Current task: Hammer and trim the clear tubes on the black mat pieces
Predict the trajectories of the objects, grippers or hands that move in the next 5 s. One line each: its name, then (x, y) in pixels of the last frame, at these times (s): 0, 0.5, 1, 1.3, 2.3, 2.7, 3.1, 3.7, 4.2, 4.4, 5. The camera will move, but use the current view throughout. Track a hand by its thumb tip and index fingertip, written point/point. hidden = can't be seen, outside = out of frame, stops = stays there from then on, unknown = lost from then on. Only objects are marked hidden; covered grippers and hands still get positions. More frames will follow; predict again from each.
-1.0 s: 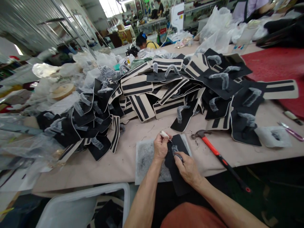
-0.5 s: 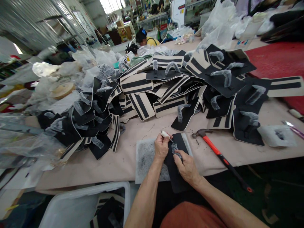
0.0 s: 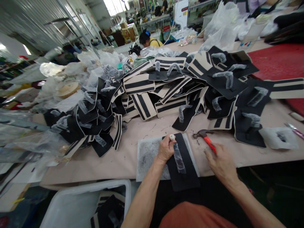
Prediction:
red and black claw hammer: (216, 152) (213, 149) (215, 135) (214, 135) (221, 155) stops
white-handled awl: (172, 138) (172, 138) (173, 137) (172, 138) (172, 138) (175, 141) (171, 140) (135, 134) (158, 135) stops
black mat piece with clear tube: (181, 162) (181, 162) (181, 162) (181, 162) (180, 163) (180, 163) (180, 165) (168, 154) (174, 159) stops
left hand: (173, 140)/(175, 138) (173, 140)/(175, 139) (173, 141)/(175, 139) (173, 141)/(175, 139) (174, 142)/(176, 139) (179, 141)/(175, 141) (175, 145)/(175, 145) (140, 132)/(138, 132) (161, 134)/(160, 133) stops
right hand: (206, 151)/(209, 145) (210, 148)/(211, 156) (207, 140)/(209, 145) (206, 140)/(209, 145) (177, 157)/(170, 155) (178, 156)/(171, 155) (178, 154)/(171, 154) (176, 148)/(177, 147) (167, 156)/(170, 145) stops

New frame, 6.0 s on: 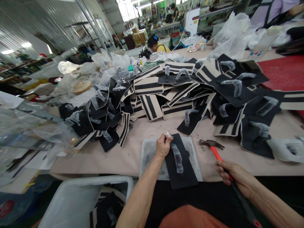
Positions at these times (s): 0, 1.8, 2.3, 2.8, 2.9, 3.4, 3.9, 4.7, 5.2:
red and black claw hammer: (224, 168) (219, 159) (221, 161) stops
white-handled awl: (168, 136) (170, 138) (172, 138) (145, 129) (144, 140) (143, 142) (144, 143) (161, 134) (163, 135)
black mat piece with clear tube: (180, 161) (180, 161) (179, 163) (175, 162) (169, 150) (138, 174) (96, 208) stops
black mat piece with clear tube: (190, 119) (190, 119) (190, 119) (190, 119) (190, 119) (190, 119) (185, 127) (175, 160) (174, 160)
left hand: (172, 137)/(172, 137) (171, 141)/(174, 136) (177, 139)/(172, 140) (150, 129)/(149, 129) (147, 137)/(147, 139) (145, 142)/(147, 143) (147, 141)/(148, 143) (165, 134)/(164, 133) (166, 134)/(165, 134)
right hand: (216, 162)/(218, 166) (205, 153)/(200, 148) (178, 152)/(171, 146) (176, 148)/(171, 144) (174, 137)/(171, 134) (165, 127)/(163, 119) (183, 118)/(181, 112) (172, 153)/(171, 148) (172, 153)/(171, 148)

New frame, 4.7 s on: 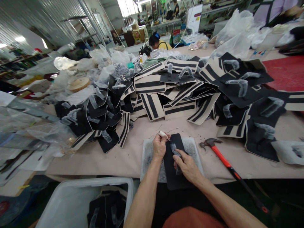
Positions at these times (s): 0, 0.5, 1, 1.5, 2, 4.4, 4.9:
red and black claw hammer: (227, 165) (227, 165) (228, 164) (213, 143) (197, 145) (227, 160) (227, 160)
white-handled awl: (163, 135) (165, 135) (168, 136) (171, 136) (170, 138) (145, 140) (163, 136)
left hand: (167, 135)/(166, 134) (168, 135)/(167, 135) (171, 138)/(172, 137) (172, 140)/(174, 139) (172, 140)/(173, 139) (150, 138)/(150, 138) (167, 136)/(166, 135)
right hand: (175, 155)/(173, 150) (175, 155)/(173, 149) (222, 160)/(224, 159) (205, 144)/(208, 151) (192, 140)/(196, 145) (176, 156)/(180, 144) (171, 162)/(174, 152)

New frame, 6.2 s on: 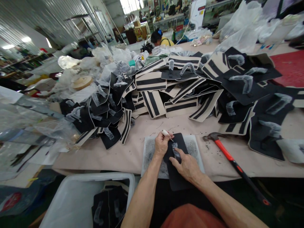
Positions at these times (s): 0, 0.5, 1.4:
red and black claw hammer: (229, 157) (229, 157) (220, 154)
white-handled awl: (166, 134) (170, 136) (174, 135)
left hand: (170, 134)/(169, 134) (174, 138)/(174, 136) (175, 140)/(177, 140)
right hand: (173, 158)/(175, 149) (180, 157)/(180, 146) (216, 148)/(215, 156)

